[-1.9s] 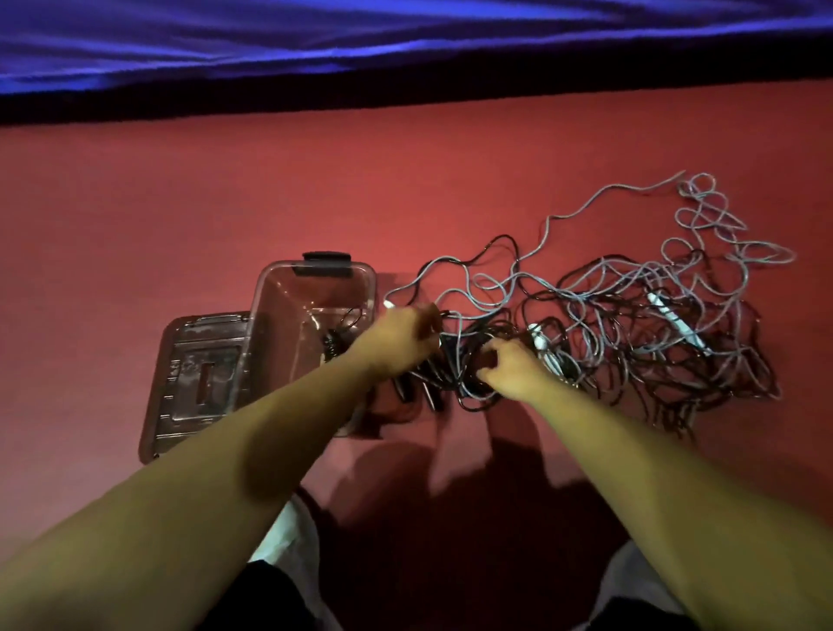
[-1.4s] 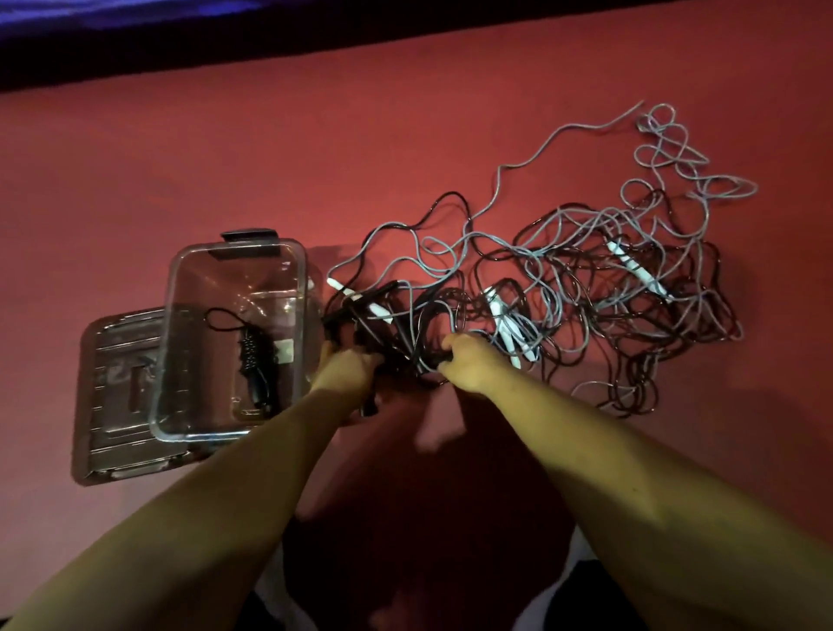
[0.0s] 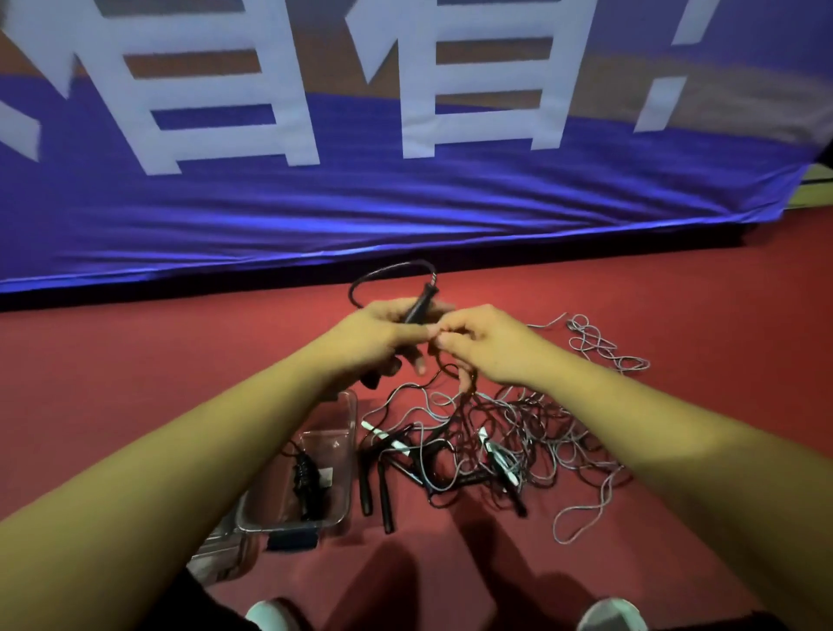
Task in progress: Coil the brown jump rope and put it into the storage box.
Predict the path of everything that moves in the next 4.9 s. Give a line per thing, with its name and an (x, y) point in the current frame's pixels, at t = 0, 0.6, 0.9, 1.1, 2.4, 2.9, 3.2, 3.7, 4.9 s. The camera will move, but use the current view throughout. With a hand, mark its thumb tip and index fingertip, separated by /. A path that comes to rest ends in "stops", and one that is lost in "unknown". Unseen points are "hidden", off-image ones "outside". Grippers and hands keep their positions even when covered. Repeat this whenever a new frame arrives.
dark brown jump rope with black handles: (429, 332) (410, 280) (430, 305) (412, 334) (428, 320) (428, 328) (431, 315) (425, 339) (435, 321)
left hand: (437, 332)/(451, 321) (353, 291)/(356, 291) (404, 300)/(410, 264) (373, 296)/(368, 304) (387, 271)/(380, 290) (433, 312)/(436, 320) (375, 278)/(374, 287) (441, 315)/(438, 320) (408, 283)/(403, 301)
right hand: (435, 337)/(438, 355) (478, 346)/(485, 372) (451, 338)/(457, 363) (463, 356)/(469, 377) (450, 354)/(468, 376) (435, 322)/(438, 345) (465, 350)/(480, 371) (438, 341)/(442, 357) (456, 336)/(463, 356)

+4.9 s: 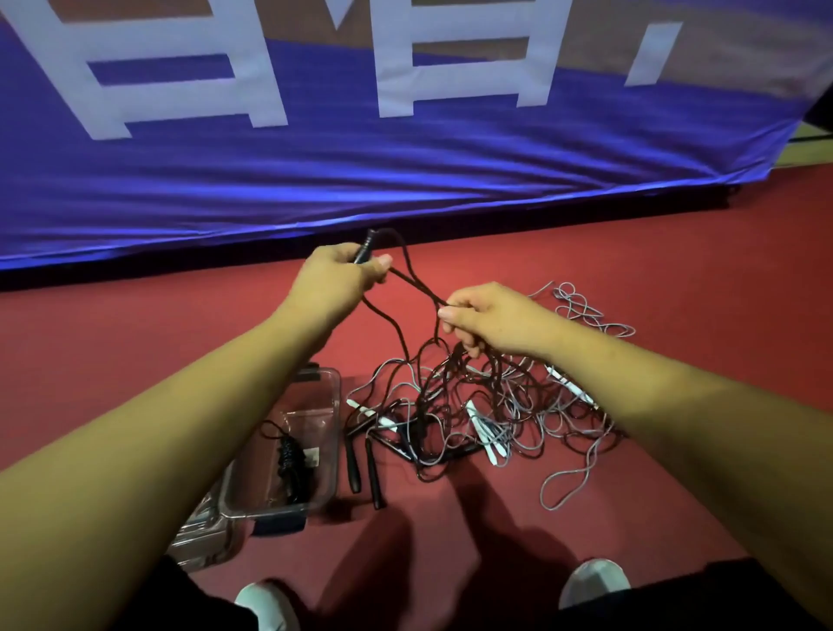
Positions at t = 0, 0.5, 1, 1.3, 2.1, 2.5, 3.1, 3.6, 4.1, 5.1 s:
dark brown jump rope with black handles: (416, 297) (384, 283) (420, 310) (407, 290) (415, 321) (409, 305) (408, 310) (423, 320) (406, 320) (429, 314)
left hand: (386, 255)/(380, 276) (308, 234)/(310, 255) (435, 293)/(417, 315) (369, 251)/(363, 267) (422, 305)/(397, 317) (386, 266)/(370, 280) (349, 266)/(338, 277) (419, 296)/(402, 311) (392, 298)/(392, 303) (414, 290)/(421, 312)
right hand: (441, 312)/(448, 333) (479, 337)/(487, 354) (420, 304)/(425, 328) (436, 315)/(455, 333) (417, 312)/(421, 332) (421, 330)/(412, 328) (469, 338)/(450, 345) (437, 305)/(415, 292) (428, 314)/(421, 308) (451, 277)/(441, 277)

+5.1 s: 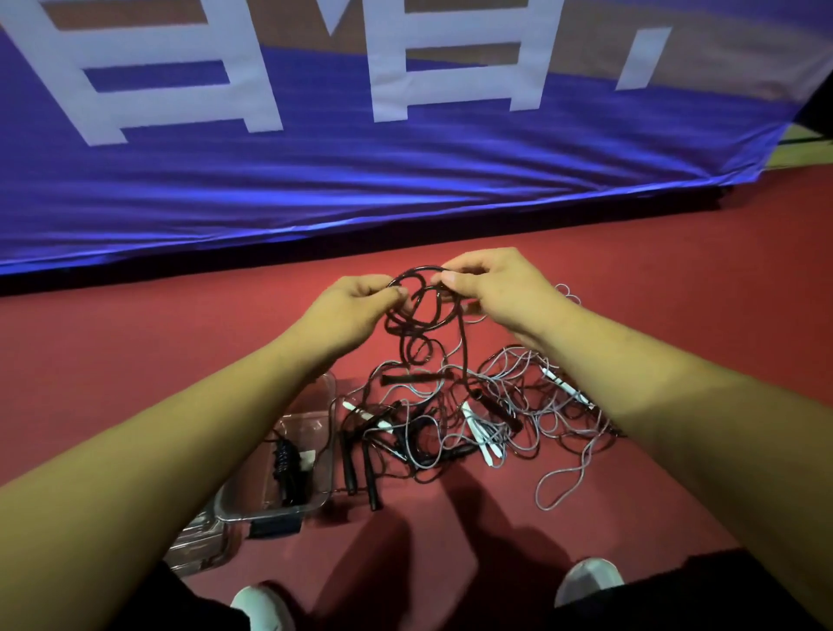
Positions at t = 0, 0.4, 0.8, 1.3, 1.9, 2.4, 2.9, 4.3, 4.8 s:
dark brown jump rope with black handles: (420, 316) (405, 319) (389, 321) (396, 330) (413, 332) (434, 338) (419, 355) (423, 310) (394, 319)
left hand: (406, 292)/(413, 314) (384, 304)/(359, 328) (363, 278)/(353, 281) (374, 292)/(371, 295) (363, 360)/(362, 372) (449, 367)/(465, 366) (411, 351)/(412, 366) (438, 336)/(439, 335) (423, 327)/(410, 355)
right hand: (443, 279)/(433, 279) (462, 269)/(453, 278) (464, 247)/(453, 246) (451, 265)/(440, 283) (499, 201)/(497, 213) (496, 211)/(498, 215) (487, 284)/(466, 256) (477, 258)/(471, 273) (521, 304)/(510, 272)

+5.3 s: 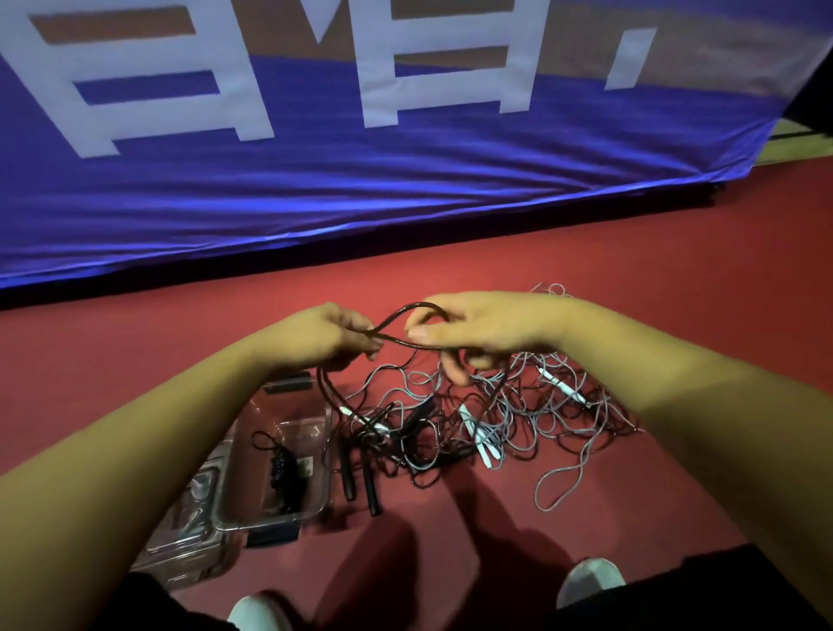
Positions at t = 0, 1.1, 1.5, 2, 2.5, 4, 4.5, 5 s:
dark brown jump rope with black handles: (388, 336) (380, 316) (361, 314) (403, 341) (368, 302) (352, 301) (412, 334) (368, 315)
left hand: (381, 355)/(372, 362) (395, 343)/(389, 348) (362, 249)/(361, 258) (414, 369)/(422, 367) (371, 244)/(371, 240) (334, 221)/(329, 221) (426, 363)/(431, 363) (365, 236)/(372, 242)
right hand: (416, 340)/(424, 348) (418, 303)/(422, 302) (369, 344)/(372, 357) (448, 213)/(432, 220) (397, 343)/(387, 342) (400, 348)/(395, 352) (463, 193)/(463, 212) (390, 333)/(392, 346)

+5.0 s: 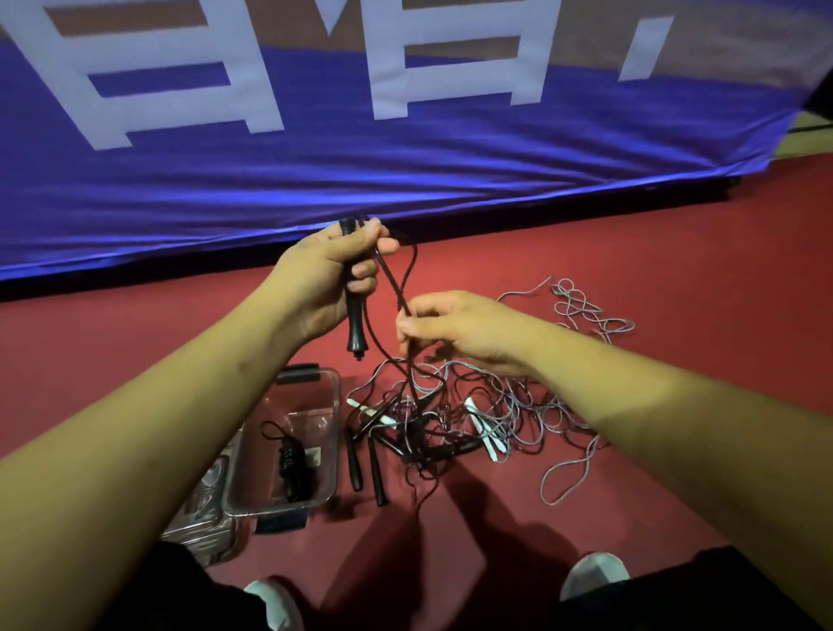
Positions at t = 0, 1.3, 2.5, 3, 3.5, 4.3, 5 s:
dark brown jump rope with black handles: (377, 306) (426, 322) (413, 317) (424, 310) (403, 261) (347, 254) (355, 279)
left hand: (375, 227)/(383, 233) (459, 343)/(430, 354) (413, 326)/(442, 331) (432, 330)/(439, 336) (410, 278)/(408, 290) (343, 243)/(351, 253) (352, 234)/(372, 252)
right hand: (399, 324)/(401, 337) (460, 258)/(447, 266) (437, 254)/(453, 280) (445, 236)/(457, 276) (458, 242)/(466, 276) (414, 292)/(406, 318) (361, 335)/(359, 368)

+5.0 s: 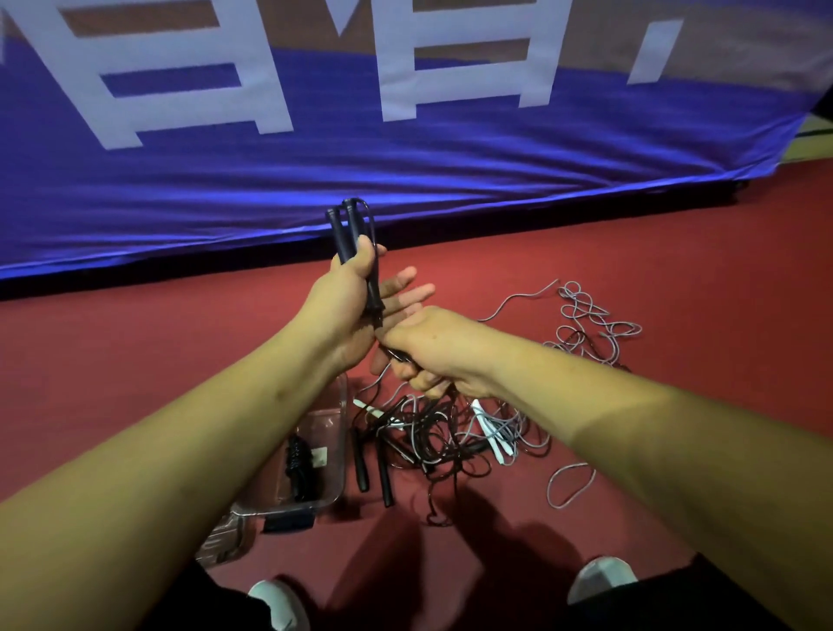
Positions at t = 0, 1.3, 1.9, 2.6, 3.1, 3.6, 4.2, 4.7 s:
dark brown jump rope with black handles: (370, 280) (397, 309) (429, 360) (374, 287) (438, 351) (395, 269) (394, 323) (438, 350)
left hand: (366, 235)/(386, 253) (394, 337)/(399, 331) (433, 396)/(399, 395) (353, 295)/(342, 285) (446, 394)/(411, 370) (415, 297)/(404, 307) (381, 338)/(374, 312) (445, 374)/(442, 351)
right hand: (376, 336)/(373, 369) (470, 270)/(468, 280) (462, 294)/(464, 290) (380, 344)/(403, 360) (429, 309)/(431, 313) (417, 313)/(407, 326) (419, 345)/(424, 356) (445, 309)/(453, 311)

